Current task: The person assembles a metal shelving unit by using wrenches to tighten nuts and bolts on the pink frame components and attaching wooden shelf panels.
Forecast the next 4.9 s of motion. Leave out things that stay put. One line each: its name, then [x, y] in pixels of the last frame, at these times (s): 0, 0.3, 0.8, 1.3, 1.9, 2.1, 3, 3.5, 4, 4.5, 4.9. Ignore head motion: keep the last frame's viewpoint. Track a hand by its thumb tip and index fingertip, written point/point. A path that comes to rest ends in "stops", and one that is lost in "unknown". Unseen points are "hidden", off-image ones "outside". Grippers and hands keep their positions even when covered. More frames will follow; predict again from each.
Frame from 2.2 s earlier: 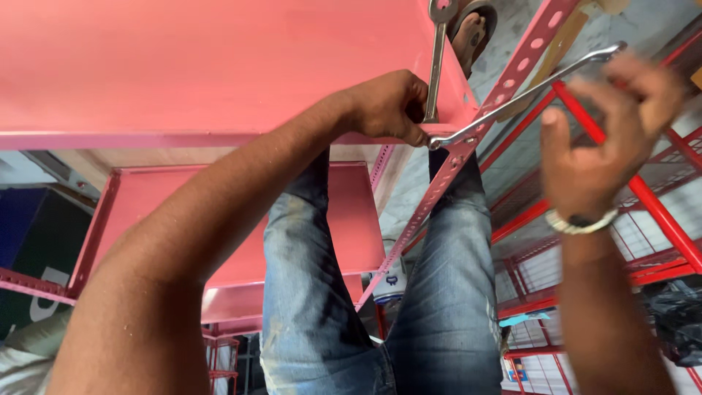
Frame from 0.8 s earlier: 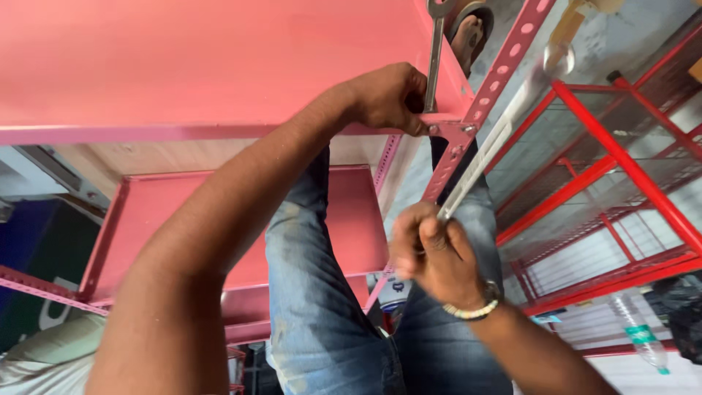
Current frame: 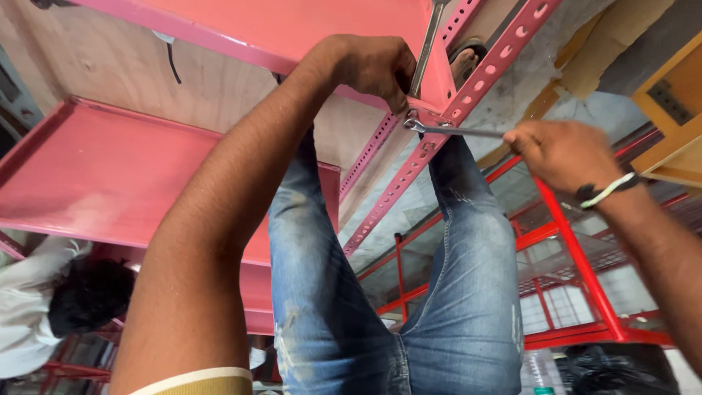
long silver offset ring spanner: [488, 134] [489, 90] [361, 145] [442, 146] [472, 77] [456, 105] [464, 101] [476, 68] [377, 136] [336, 137] [437, 113]
steel open-ended wrench: [427, 46] [417, 31] [416, 27] [400, 23] [407, 12] [406, 9] [410, 5] outside [400, 0] outside outside
left hand: [397, 117]/[405, 102] [393, 109]/[402, 97] [395, 99]/[399, 85] [381, 88]/[383, 75] [387, 79]/[394, 65] [386, 76]/[392, 61] [391, 71]/[400, 58] [401, 72]/[402, 58] [402, 59]/[399, 55] [409, 42]/[380, 59] [408, 47]/[386, 60]
right hand: [511, 138]/[514, 141] [522, 84]/[539, 83] [343, 167]/[319, 189] [455, 163]/[460, 175] [506, 75]/[532, 87] [477, 121]/[480, 128] [492, 112]/[502, 124] [506, 67]/[540, 80] [371, 157]/[363, 179] [293, 162]/[277, 165] [460, 154]/[449, 136]

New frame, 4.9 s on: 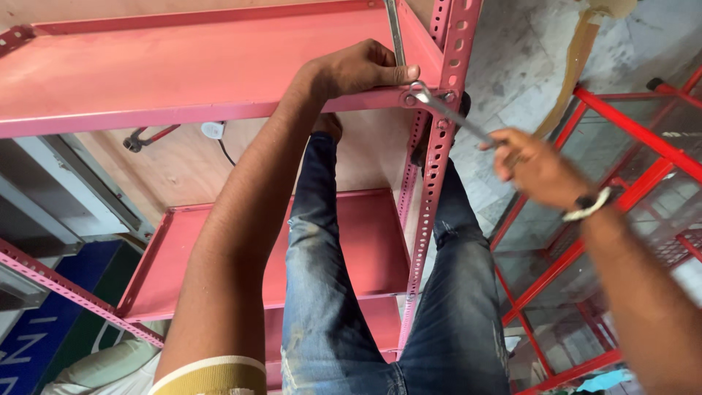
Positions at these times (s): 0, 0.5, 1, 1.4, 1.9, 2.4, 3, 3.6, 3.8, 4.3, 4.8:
long silver offset ring spanner: [467, 126] [486, 106] [461, 121] [354, 122] [427, 152] [475, 124] [487, 109] [366, 150] [355, 128] [400, 160] [479, 119]
steel open-ended wrench: [396, 35] [396, 37] [391, 39] [398, 43] [394, 39] [393, 42] [403, 47] [405, 49] [406, 52] [404, 42] [406, 41]
left hand: [419, 79]/[404, 91] [413, 92]/[407, 82] [407, 97]/[406, 86] [416, 83]/[392, 101] [417, 79]/[385, 102] [416, 90]/[408, 93] [412, 102]/[405, 97] [413, 100]/[410, 97] [416, 103]/[410, 101] [408, 103]/[408, 97] [397, 111]/[405, 98]
right hand: [501, 161]/[484, 145] [518, 107]/[516, 112] [481, 134]/[476, 137] [308, 137]/[295, 140] [434, 193]/[427, 199] [491, 123]/[509, 128] [506, 107]/[526, 113] [342, 169]/[331, 178] [293, 143]/[289, 140] [408, 200]/[394, 197] [505, 122]/[502, 132]

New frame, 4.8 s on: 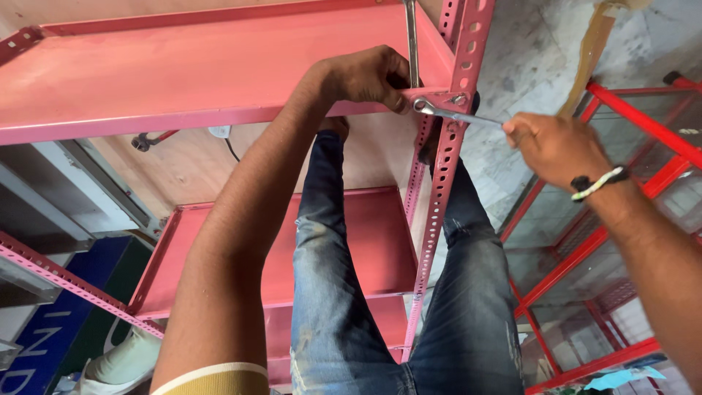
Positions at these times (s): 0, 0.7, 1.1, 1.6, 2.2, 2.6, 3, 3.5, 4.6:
long silver offset ring spanner: [486, 122] [374, 156] [368, 159] [492, 140] [484, 100] [404, 159] [352, 143] [449, 159] [473, 116]
left hand: [403, 114]/[411, 101] [402, 116]/[407, 103] [401, 120]/[392, 106] [405, 111]/[390, 99] [394, 117]/[391, 103] [398, 116]/[402, 102] [393, 117]/[397, 106] [397, 119]/[398, 102] [393, 115]/[396, 100]
right hand: [512, 124]/[509, 134] [359, 171]/[338, 182] [330, 194]/[319, 202] [507, 169]/[494, 167] [503, 99]/[519, 99] [387, 176]/[379, 191] [306, 159]/[291, 159] [468, 190]/[456, 191] [499, 119]/[497, 125]

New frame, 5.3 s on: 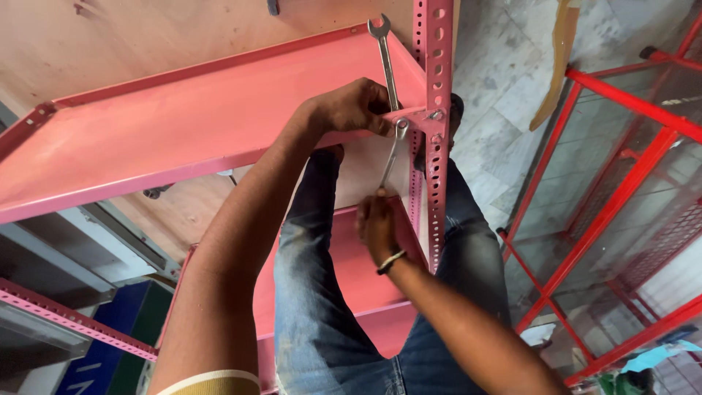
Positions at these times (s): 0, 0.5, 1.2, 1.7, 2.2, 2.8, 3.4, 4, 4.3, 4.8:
long silver offset ring spanner: [387, 172] [356, 161] [451, 47] [450, 72] [465, 59] [455, 82] [449, 5] outside outside outside
steel open-ended wrench: [387, 68] [378, 69] [373, 32] [394, 63] [405, 59] [398, 63] [408, 52] [414, 45] [415, 54] [417, 45]
left hand: [389, 136]/[375, 123] [381, 128]/[389, 118] [396, 80]/[401, 77] [405, 106]/[405, 104] [416, 99]/[417, 95] [416, 98]/[412, 98] [410, 93]/[420, 85] [431, 73]/[426, 80] [430, 84]/[422, 88] [422, 82]/[420, 83]
right hand: [382, 193]/[367, 218] [341, 180]/[324, 195] [410, 116]/[429, 107] [410, 128]/[431, 119] [423, 121]/[443, 112] [421, 123]/[439, 111] [453, 47]/[447, 47] [411, 12]/[409, 15] [409, 19]/[407, 23] [416, 11]/[414, 15]

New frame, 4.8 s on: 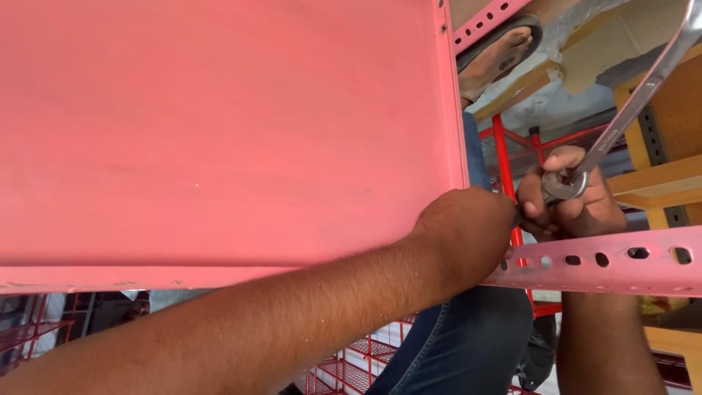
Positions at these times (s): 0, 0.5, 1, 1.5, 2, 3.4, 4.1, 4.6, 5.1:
long silver offset ring spanner: [639, 99] [600, 94] [585, 100] [454, 254] [431, 278] [452, 284] [516, 331] [547, 298] [555, 285]
steel open-ended wrench: [526, 208] [519, 208] [503, 203] hidden hidden hidden hidden hidden hidden
left hand: [496, 247]/[489, 237] [486, 250]/[481, 238] [503, 232]/[490, 208] [465, 199]/[465, 191] [466, 189]/[465, 185] [470, 186]/[468, 182] [486, 192]/[484, 188] [493, 191]/[490, 175] [491, 189]/[488, 177]
right hand: [573, 200]/[550, 165] [563, 205]/[535, 164] [539, 193]/[521, 156] [451, 297]/[450, 267] [422, 319]/[434, 285] [454, 316]/[420, 313] [502, 363]/[535, 374] [575, 316]/[567, 316] [570, 330]/[555, 290]

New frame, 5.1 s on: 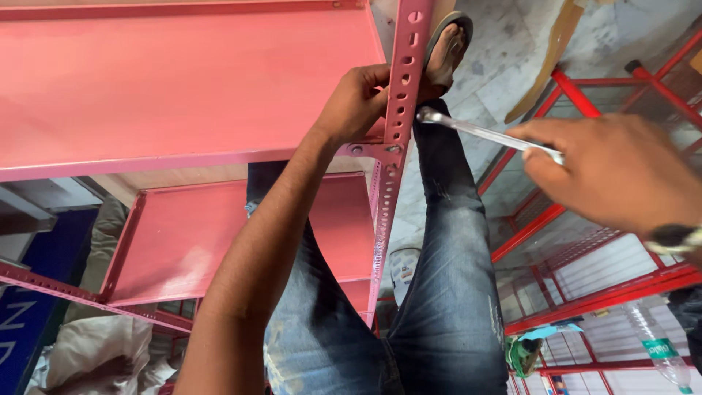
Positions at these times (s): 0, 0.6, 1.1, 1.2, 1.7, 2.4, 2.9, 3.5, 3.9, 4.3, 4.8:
long silver offset ring spanner: [499, 137] [458, 179] [450, 162] [440, 145] [445, 155] [449, 165] [429, 187] [439, 179] [448, 172] [451, 160] [430, 55]
right hand: [532, 171]/[515, 148] [479, 207]/[471, 181] [453, 177]/[451, 166] [458, 145]/[449, 154] outside/[433, 5] [456, 215]/[450, 178] [434, 229]/[433, 191] [441, 218]/[434, 193] [457, 206]/[450, 193] [460, 183]/[469, 178] [441, 3]/[436, 14]

